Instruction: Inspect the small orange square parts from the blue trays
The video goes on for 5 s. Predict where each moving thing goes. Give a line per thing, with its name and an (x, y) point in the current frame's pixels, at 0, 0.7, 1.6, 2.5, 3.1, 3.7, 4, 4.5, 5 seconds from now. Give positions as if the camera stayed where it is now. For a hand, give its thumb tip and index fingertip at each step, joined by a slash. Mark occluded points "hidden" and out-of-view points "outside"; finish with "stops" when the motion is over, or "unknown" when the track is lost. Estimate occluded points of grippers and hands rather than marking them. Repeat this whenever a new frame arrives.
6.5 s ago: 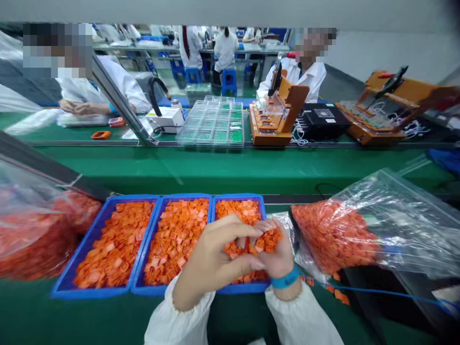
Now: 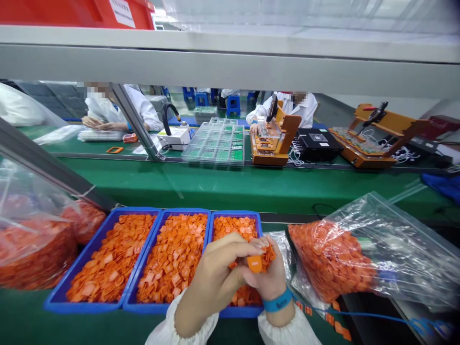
left hand: (262, 281)/(263, 258) (250, 263)/(253, 265) (259, 268)/(262, 269) (250, 263)/(252, 260) (255, 264)/(256, 249) (259, 278)/(250, 251) (244, 252)/(245, 245) (258, 268)/(254, 273) (256, 268)/(259, 270)

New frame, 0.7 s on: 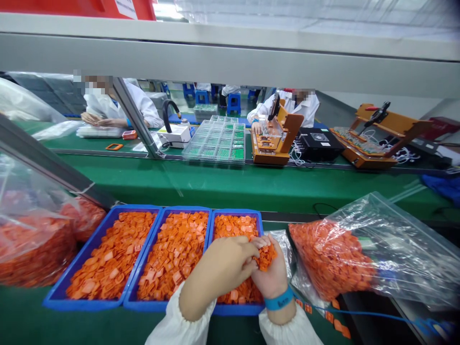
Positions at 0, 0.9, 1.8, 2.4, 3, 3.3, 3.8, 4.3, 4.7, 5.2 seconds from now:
left hand: (252, 262)/(254, 263) (260, 266)/(264, 268) (254, 263)/(256, 259) (259, 263)/(260, 248) (263, 277)/(254, 251) (247, 251)/(248, 244) (259, 267)/(255, 271) (258, 267)/(261, 268) (248, 265)/(250, 266) (251, 267)/(248, 271)

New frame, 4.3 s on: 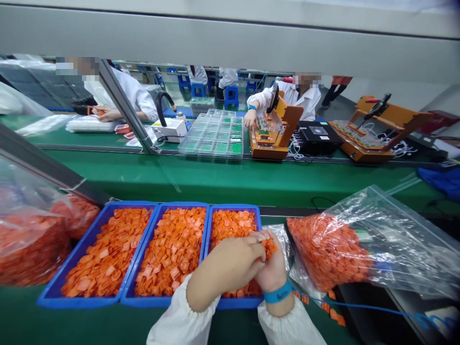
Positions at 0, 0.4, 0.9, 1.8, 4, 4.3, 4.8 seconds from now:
left hand: (256, 262)/(259, 263) (247, 260)/(248, 261) (249, 262)/(247, 266) (258, 265)/(265, 270) (264, 262)/(271, 254) (263, 250)/(265, 253) (256, 243)/(259, 244)
right hand: (265, 229)/(269, 240) (265, 228)/(270, 240) (265, 229)/(269, 240) (266, 229)/(269, 241) (264, 230)/(263, 242) (262, 230)/(258, 242) (261, 212)/(255, 237)

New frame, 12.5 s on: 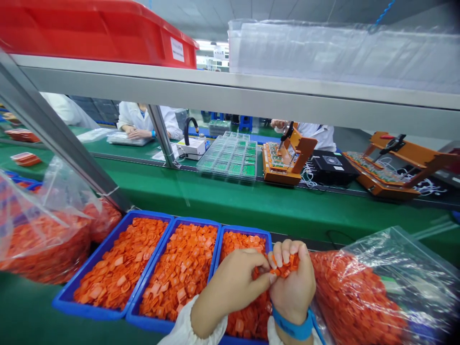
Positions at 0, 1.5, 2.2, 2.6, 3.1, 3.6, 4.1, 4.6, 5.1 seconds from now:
small orange square part: hidden (257, 255) (258, 273) (258, 275) hidden hidden hidden hidden hidden
left hand: (273, 279)/(271, 283) (258, 258)/(266, 251) (257, 280)/(262, 268) (256, 284)/(260, 270) (269, 278)/(267, 277) (260, 275)/(267, 278) (259, 269)/(259, 271) (262, 274)/(253, 272) (276, 282)/(273, 286)
right hand: (301, 240)/(292, 258) (300, 239)/(298, 254) (298, 238)/(296, 255) (297, 238)/(295, 255) (298, 240)/(295, 256) (302, 241)/(300, 258) (289, 240)/(286, 259) (285, 240)/(281, 259) (299, 242)/(294, 260)

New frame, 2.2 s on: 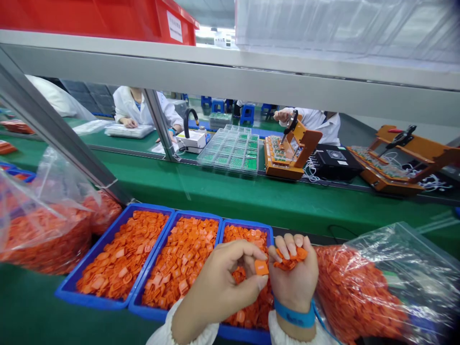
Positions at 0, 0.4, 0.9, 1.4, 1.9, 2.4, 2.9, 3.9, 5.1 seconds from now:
left hand: (260, 276)/(265, 264) (259, 279)/(264, 266) (272, 273)/(269, 272) (262, 270)/(270, 273) (262, 264)/(262, 266) (265, 269)/(256, 267) (279, 277)/(276, 281) (262, 267)/(264, 265) (269, 273)/(268, 268)
right hand: (303, 233)/(300, 250) (302, 233)/(299, 250) (302, 235)/(299, 252) (306, 236)/(303, 253) (293, 236)/(289, 255) (290, 236)/(285, 254) (304, 237)/(298, 255) (305, 236)/(303, 254) (299, 233)/(293, 251)

